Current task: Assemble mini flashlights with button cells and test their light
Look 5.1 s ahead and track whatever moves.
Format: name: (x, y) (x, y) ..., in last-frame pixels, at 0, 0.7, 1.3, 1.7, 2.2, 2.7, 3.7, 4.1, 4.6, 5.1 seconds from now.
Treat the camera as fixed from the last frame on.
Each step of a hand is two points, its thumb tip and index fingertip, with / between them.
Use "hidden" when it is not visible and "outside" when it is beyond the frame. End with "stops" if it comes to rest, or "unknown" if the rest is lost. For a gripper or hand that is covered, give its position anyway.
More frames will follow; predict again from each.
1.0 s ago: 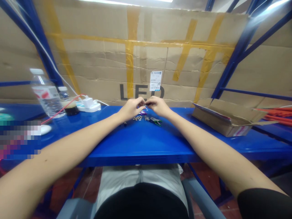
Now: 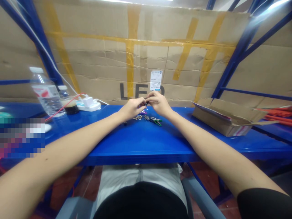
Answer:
dark mini flashlight body: (146, 102) (146, 102) (148, 100) (148, 101) (148, 101) (148, 101) (149, 103) (151, 109) (149, 110) (142, 109)
left hand: (146, 107)/(146, 106) (146, 106)/(145, 105) (145, 104)/(147, 102) (146, 104)/(147, 101) (146, 104)/(148, 101) (146, 104)/(148, 101) (143, 104)/(144, 100) (137, 111)/(139, 112) (135, 116)/(136, 117) (132, 117)/(132, 117)
right hand: (150, 100)/(144, 103) (150, 102)/(144, 103) (148, 101)/(145, 100) (148, 101)/(145, 100) (148, 102)/(145, 101) (147, 105)/(146, 104) (149, 105)/(147, 103) (149, 113)/(150, 109) (150, 114)/(149, 111) (143, 114)/(142, 111)

